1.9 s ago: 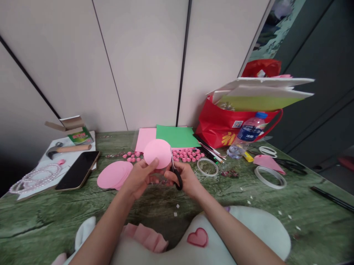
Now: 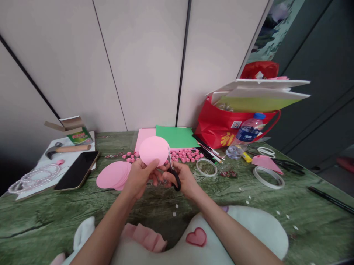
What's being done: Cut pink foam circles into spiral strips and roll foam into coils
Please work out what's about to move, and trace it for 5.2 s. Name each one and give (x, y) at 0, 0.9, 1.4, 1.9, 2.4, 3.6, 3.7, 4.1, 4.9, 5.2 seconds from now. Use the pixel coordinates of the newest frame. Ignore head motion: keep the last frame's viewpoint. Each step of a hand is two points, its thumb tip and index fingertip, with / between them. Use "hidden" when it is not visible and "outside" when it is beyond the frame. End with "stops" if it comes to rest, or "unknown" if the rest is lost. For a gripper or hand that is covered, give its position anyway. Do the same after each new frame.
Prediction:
left hand: (161, 161)/(164, 167) (163, 164)/(163, 170) (162, 162)/(160, 171) (161, 162)/(159, 171) (162, 164)/(157, 172) (162, 164)/(161, 169) (163, 164)/(161, 170) (162, 164)/(161, 169) (159, 159)/(159, 164) (162, 163)/(159, 169)
right hand: (162, 175)/(165, 172) (163, 176)/(167, 168) (162, 175)/(167, 170) (161, 177)/(165, 171) (162, 178)/(168, 167) (161, 178)/(167, 168) (162, 177)/(169, 165) (162, 174)/(170, 158) (162, 173)/(168, 161) (161, 176)/(167, 160)

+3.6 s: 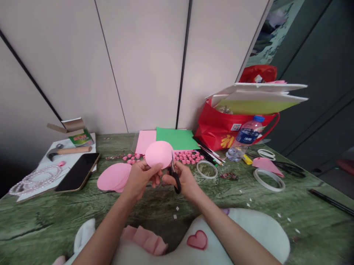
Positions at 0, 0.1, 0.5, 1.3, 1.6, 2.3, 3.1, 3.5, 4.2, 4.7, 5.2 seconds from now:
right hand: (162, 180)/(168, 169) (163, 179)/(170, 167) (163, 176)/(171, 160) (163, 175)/(169, 162) (162, 177)/(168, 162) (162, 177)/(170, 160) (161, 178)/(167, 163) stops

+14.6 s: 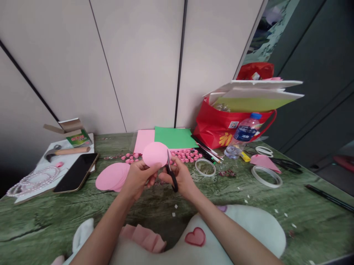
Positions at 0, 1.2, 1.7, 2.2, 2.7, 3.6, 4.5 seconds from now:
right hand: (158, 177)/(165, 161) (159, 178)/(163, 171) (157, 185)/(162, 168) (158, 181)/(164, 169) (158, 179)/(164, 171) (157, 180)/(161, 172) (160, 177)/(164, 169)

